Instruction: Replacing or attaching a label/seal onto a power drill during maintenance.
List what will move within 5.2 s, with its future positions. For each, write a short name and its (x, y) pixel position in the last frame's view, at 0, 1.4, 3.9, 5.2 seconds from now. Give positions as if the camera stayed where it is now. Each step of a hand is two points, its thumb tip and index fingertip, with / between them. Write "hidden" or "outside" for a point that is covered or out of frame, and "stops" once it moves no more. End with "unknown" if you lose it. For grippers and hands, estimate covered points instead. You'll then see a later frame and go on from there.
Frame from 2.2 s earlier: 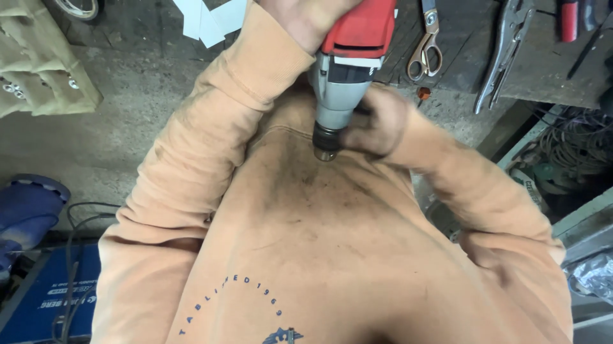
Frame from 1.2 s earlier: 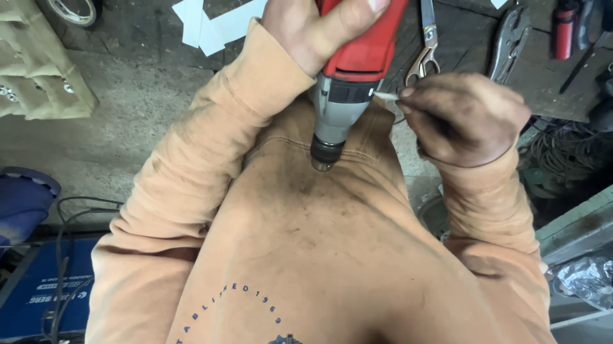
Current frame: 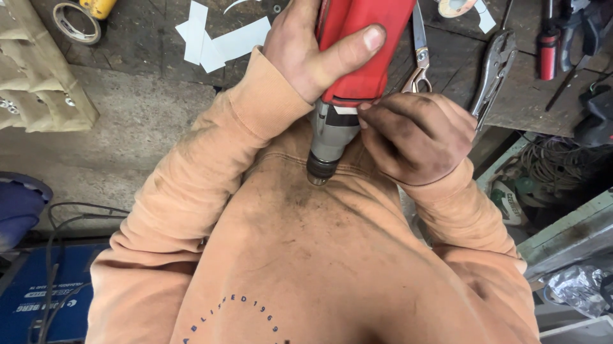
white label strip: (347, 111) (344, 109) (363, 92) (356, 105)
left hand: (372, 39)/outside (374, 39)/outside (366, 40)/(366, 32) unknown
right hand: (363, 112)/(366, 105) (358, 113)/(359, 104) (361, 27)/(359, 19) (363, 117)/(363, 118)

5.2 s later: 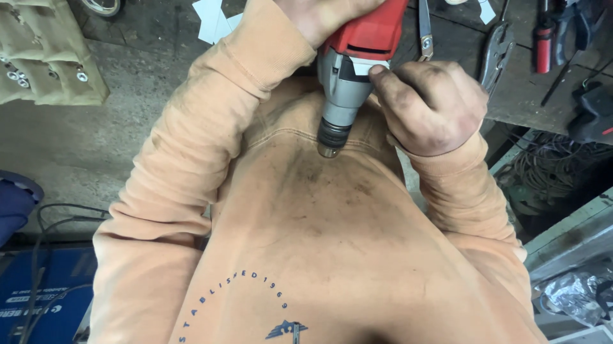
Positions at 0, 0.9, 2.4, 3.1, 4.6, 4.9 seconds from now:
red and gray power drill: hidden (354, 48) (367, 51) stops
white label strip: (369, 67) (352, 62) (372, 72) (366, 75) stops
right hand: (376, 74)/(378, 70) (367, 76)/(361, 68) (396, 93)/(413, 16) (375, 83)/(405, 13) (379, 82)/(389, 68) (387, 86)/(398, 73)

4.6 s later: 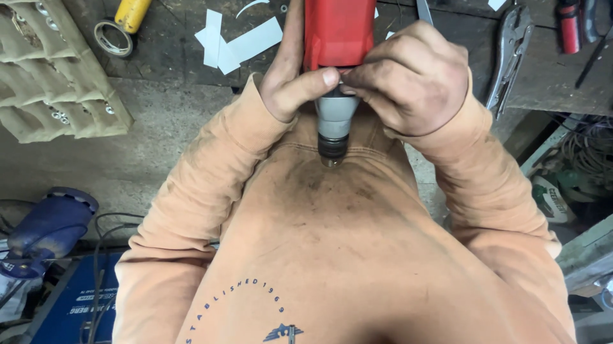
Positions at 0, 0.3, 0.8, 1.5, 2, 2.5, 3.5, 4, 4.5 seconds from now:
white label strip: (342, 84) (347, 82) (355, 79) (358, 84) (368, 88) (363, 86) (345, 79) (345, 81) (356, 82)
left hand: (331, 79)/outside (336, 83)/outside (342, 81)/outside (334, 89)/outside (336, 95)/outside (334, 92)/outside (334, 78)/outside (326, 78)/outside (297, 50)/outside
right hand: (350, 88)/(354, 75) (359, 92)/(364, 79) (355, 91)/(368, 69) (366, 90)/(365, 80) (372, 94)/(371, 70) (371, 94)/(371, 74) (348, 88)/(361, 72) (345, 89)/(364, 72) (349, 121)/(383, 19)

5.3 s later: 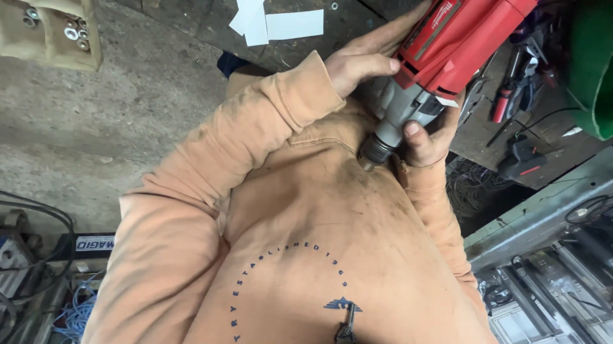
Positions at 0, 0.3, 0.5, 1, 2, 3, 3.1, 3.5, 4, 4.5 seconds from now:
red and gray power drill: (433, 69) (432, 71) (418, 73) (390, 58) (401, 61) (409, 64) stops
white label strip: (446, 101) (446, 101) (446, 101) (446, 101) (446, 101) (435, 90) (434, 91) (426, 89) (414, 87) (414, 87)
left hand: (394, 69)/(422, 11) (383, 69)/(411, 17) (383, 74)/(402, 13) (367, 62)/outside (392, 63)/(396, 10) (389, 68)/(390, 7) (390, 68)/(390, 8) (389, 69)/(389, 8) (401, 61)/(398, 14) (408, 72)/(402, 17)
right hand: (411, 129)/(447, 69) (405, 129)/(447, 73) (389, 125)/(447, 65) (374, 118)/(424, 53) (380, 120)/(417, 52) (413, 93)/(457, 45) (410, 92)/(458, 46) (414, 91)/(454, 45) (449, 108)/(449, 57) (417, 89)/(426, 80)

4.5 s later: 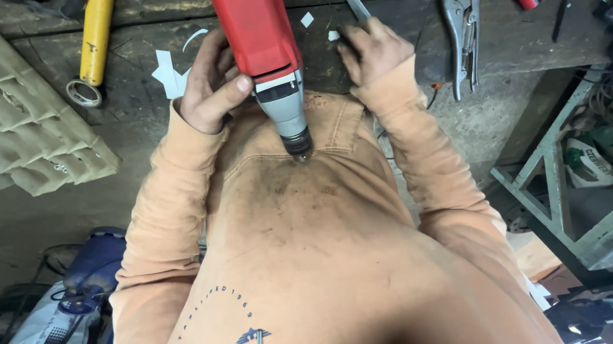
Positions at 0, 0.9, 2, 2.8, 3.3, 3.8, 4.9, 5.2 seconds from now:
red and gray power drill: (268, 61) (270, 63) (269, 59) (266, 55) (261, 55) (261, 55) (256, 61) (254, 59)
small white label piece: (333, 35) hidden hidden (304, 55) (304, 58) (301, 56) (297, 66) (295, 64)
right hand: (343, 47)/(346, 32) (332, 54)/(347, 42) (321, 73)/(316, 60) (317, 69)/(312, 58) (315, 65)/(313, 51) (315, 71)/(304, 57) (308, 70)/(305, 59) (307, 69)/(301, 56)

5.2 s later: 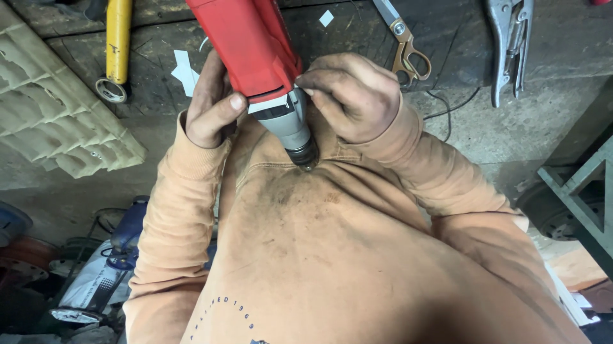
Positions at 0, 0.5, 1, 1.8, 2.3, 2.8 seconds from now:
right hand: (312, 87)/(304, 76) (310, 88)/(302, 75) (310, 84)/(311, 63) (305, 92)/(305, 77) (300, 96)/(307, 76) (303, 86)/(306, 72)

